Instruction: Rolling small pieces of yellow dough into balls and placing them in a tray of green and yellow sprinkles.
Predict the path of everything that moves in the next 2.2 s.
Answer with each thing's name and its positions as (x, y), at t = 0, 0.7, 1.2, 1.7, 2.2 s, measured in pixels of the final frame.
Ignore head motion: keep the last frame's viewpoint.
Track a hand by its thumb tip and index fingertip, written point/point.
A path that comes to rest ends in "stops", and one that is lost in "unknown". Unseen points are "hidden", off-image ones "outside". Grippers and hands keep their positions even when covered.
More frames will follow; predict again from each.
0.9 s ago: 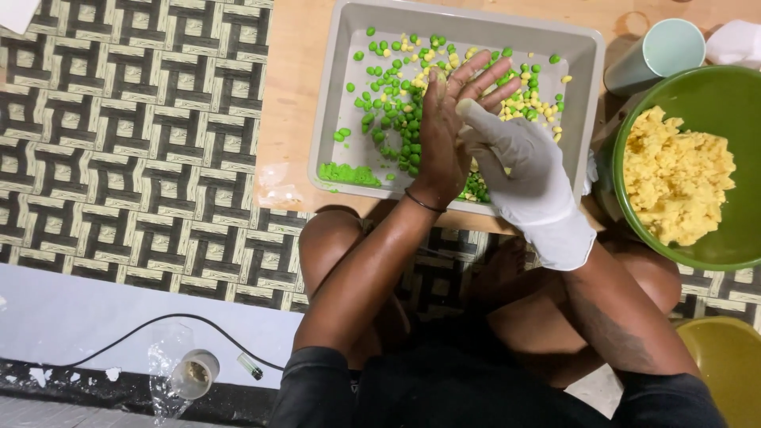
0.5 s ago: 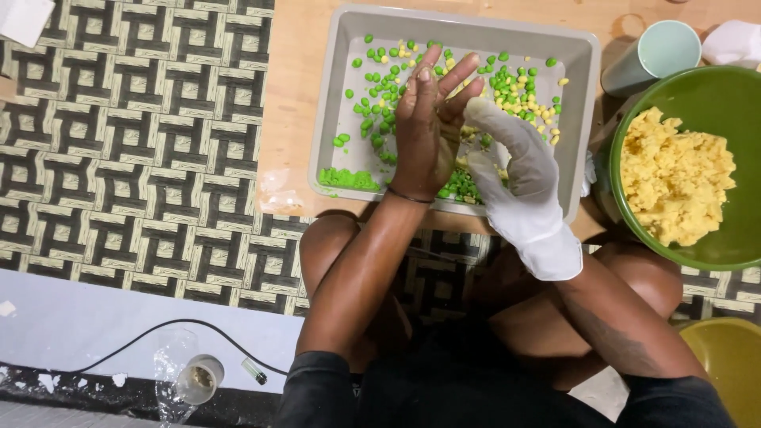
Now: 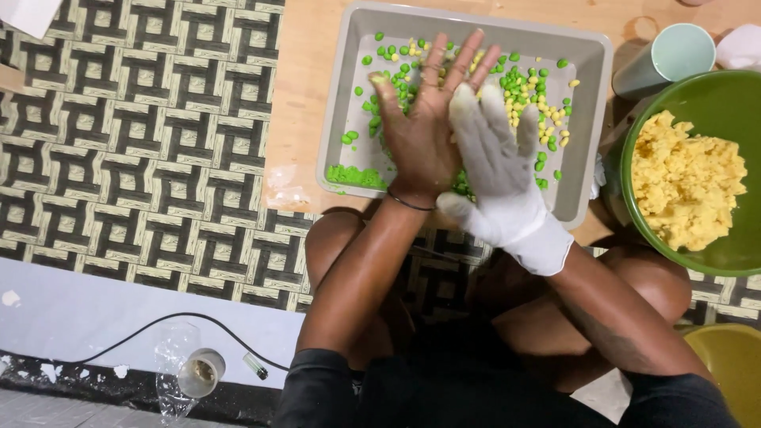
left hand: (379, 84)/(452, 34) (367, 87)/(426, 39) (354, 87)/(398, 47) (374, 82)/(425, 44) (447, 81)/(499, 55)
right hand: (440, 200)/(457, 109) (477, 156)/(463, 134) (491, 168)/(512, 151) (498, 164)/(504, 155) (493, 153)/(468, 121)

